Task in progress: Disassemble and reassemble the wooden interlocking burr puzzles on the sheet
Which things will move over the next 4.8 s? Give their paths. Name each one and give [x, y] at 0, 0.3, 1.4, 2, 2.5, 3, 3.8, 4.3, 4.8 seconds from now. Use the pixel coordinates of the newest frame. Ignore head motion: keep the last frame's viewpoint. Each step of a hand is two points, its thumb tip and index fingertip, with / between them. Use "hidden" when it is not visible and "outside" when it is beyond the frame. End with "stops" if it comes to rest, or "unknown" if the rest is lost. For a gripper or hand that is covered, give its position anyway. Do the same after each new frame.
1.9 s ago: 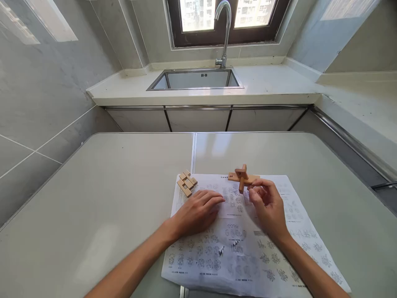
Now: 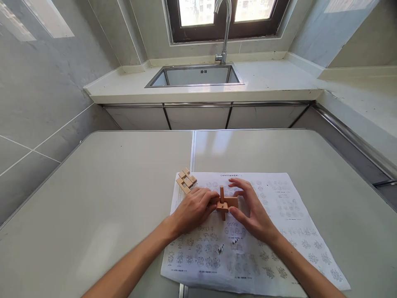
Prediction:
dark wooden notched slat marked 3: [228, 202] [228, 201] hidden [221, 202] [220, 200] [208, 192] [221, 207] [217, 206] [208, 196]
dark wooden slat with C-shaped cutout: [222, 206] [225, 207] [227, 210] [220, 209] [213, 201] [215, 191] [225, 202] stops
dark wooden slotted slat marked 2: [223, 201] [224, 203] [225, 202] [227, 206] [234, 202] [229, 202] [230, 209] [236, 212] [253, 206]
left hand: [217, 203]/[217, 202] [219, 205]/[219, 203] [221, 212]/[224, 206] [217, 208]/[220, 207] [213, 201]/[214, 201] [206, 194]/[202, 193] [222, 209]/[213, 211] [220, 209]/[209, 209] [211, 199]/[199, 202]
right hand: [230, 206]/[230, 182] [223, 220]/[221, 187] [226, 212]/[220, 190] [224, 211]/[221, 188] [225, 211]/[230, 183] [221, 212]/[223, 186] [219, 222]/[228, 182] [224, 221]/[228, 191] [249, 228]/[247, 192]

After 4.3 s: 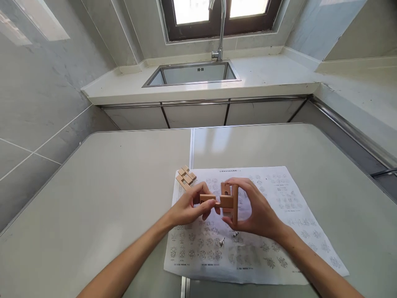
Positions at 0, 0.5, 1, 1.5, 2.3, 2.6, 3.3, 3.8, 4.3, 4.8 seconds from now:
dark wooden notched slat marked 3: [216, 201] [208, 192] [213, 198] [214, 193] [195, 197] [185, 198] [186, 195] stops
dark wooden slat with C-shaped cutout: [226, 197] [227, 197] [227, 197] [226, 195] [203, 204] [193, 208] [188, 204] stops
dark wooden slotted slat marked 2: [235, 206] [255, 203] [241, 199] [239, 199] [223, 218] [202, 221] [193, 217] stops
left hand: [219, 202]/[209, 204] [210, 194]/[199, 197] [222, 202]/[203, 196] [226, 191]/[213, 180] [219, 226]/[232, 201] [196, 227]/[218, 213] [166, 231]/[162, 206] [170, 223]/[165, 202] stops
right hand: [224, 215]/[226, 185] [249, 221]/[245, 186] [236, 218]/[233, 190] [231, 215]/[228, 189] [251, 223]/[241, 202] [254, 223]/[242, 205] [270, 253]/[271, 224] [274, 251]/[271, 224] [275, 253]/[269, 226] [275, 251]/[268, 228]

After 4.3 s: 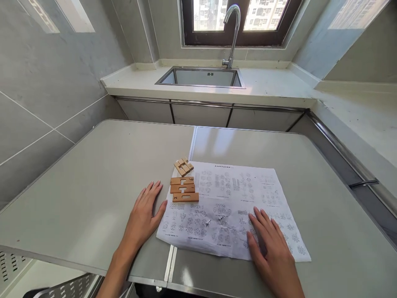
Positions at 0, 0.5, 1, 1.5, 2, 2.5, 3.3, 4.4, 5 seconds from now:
light wooden notched block: [180, 170] [180, 170] [180, 170] [180, 170] [180, 170] [180, 170] [180, 163] [218, 198] [214, 190]
light wooden notched block: [187, 165] [187, 165] [187, 165] [187, 165] [187, 165] [187, 165] [186, 160] [230, 196] [227, 191]
light wooden notched block: [184, 167] [184, 167] [184, 167] [184, 167] [184, 167] [184, 167] [184, 161] [225, 198] [221, 193]
right hand: [250, 235]/[248, 214] [250, 234]/[248, 216] [249, 233]/[247, 215] [229, 209]/[230, 189] [221, 182]/[220, 170] [222, 182]/[219, 170] [223, 181]/[219, 170] [234, 173]/[230, 173] [226, 191]/[225, 180]

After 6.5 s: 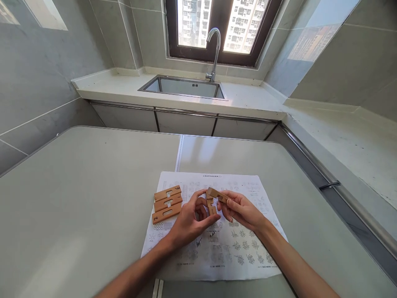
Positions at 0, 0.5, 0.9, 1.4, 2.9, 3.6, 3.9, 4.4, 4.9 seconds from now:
light wooden notched block: [210, 204] [210, 204] [211, 204] [210, 204] [210, 205] [210, 204] [200, 193] [200, 193] [205, 199]
light wooden notched block: [217, 195] [212, 201] [211, 200] [210, 200] [209, 200] [208, 199] [199, 190] [198, 189] [203, 194]
light wooden notched block: [215, 210] [215, 210] [215, 210] [215, 210] [215, 210] [215, 210] [215, 210] [212, 198] [214, 197]
left hand: [220, 216]/[211, 193] [220, 216]/[211, 193] [221, 218]/[212, 193] [221, 218]/[211, 194] [220, 221]/[211, 197] [221, 218]/[210, 197] [210, 201]/[199, 185] [210, 201]/[198, 184] [215, 210]/[204, 187]
right hand: [227, 201]/[214, 198] [220, 207]/[211, 199] [218, 206]/[212, 197] [217, 200]/[213, 198] [217, 201]/[214, 198] [216, 198]/[214, 196] [215, 202]/[218, 205] [211, 207]/[213, 204] [220, 203]/[216, 195]

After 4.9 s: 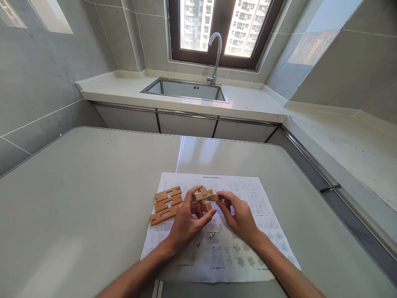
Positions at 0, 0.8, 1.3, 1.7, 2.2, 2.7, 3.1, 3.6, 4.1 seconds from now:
light wooden notched block: [205, 199] [209, 205] [210, 206] [210, 207] [213, 209] [213, 209] [218, 199] [251, 178] [252, 178]
light wooden notched block: [203, 195] [204, 199] [205, 202] [206, 201] [207, 201] [208, 208] [215, 197] [255, 179] [257, 179]
light wooden notched block: [215, 198] [215, 203] [214, 204] [213, 204] [214, 203] [215, 211] [221, 199] [250, 182] [251, 181]
left hand: [215, 210]/[204, 188] [218, 216]/[209, 191] [217, 218]/[211, 193] [219, 219]/[212, 195] [221, 223]/[216, 197] [221, 225]/[217, 198] [215, 218]/[210, 188] [210, 214]/[215, 201] [203, 206]/[208, 199]
right hand: [220, 204]/[216, 195] [218, 206]/[213, 200] [218, 209]/[213, 203] [217, 208]/[214, 203] [218, 204]/[214, 205] [220, 204]/[224, 220] [226, 194]/[228, 214] [250, 179]/[249, 183] [251, 178]/[250, 183]

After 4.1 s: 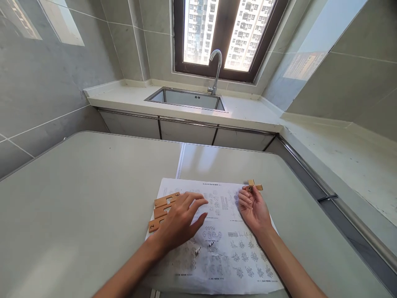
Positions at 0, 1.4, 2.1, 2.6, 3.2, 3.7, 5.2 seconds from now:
dark wooden notched slat marked 3: [167, 199] [183, 216] [182, 211] [188, 210] [199, 211] [200, 211] [198, 213]
dark wooden slotted slat marked 2: [159, 223] [183, 255] [191, 249] [212, 209] [214, 200] [212, 202] [209, 203]
left hand: [203, 212]/[209, 206] [185, 216]/[175, 217] [185, 211]/[176, 211] [188, 208]/[178, 221] [198, 213]/[195, 226] [198, 215]/[196, 227] [198, 213]/[198, 225]
right hand: [250, 185]/[249, 190] [192, 271]/[185, 252] [195, 258]/[199, 248] [211, 213]/[212, 221] [219, 204]/[213, 211] [214, 210]/[207, 192] [214, 214]/[207, 197]

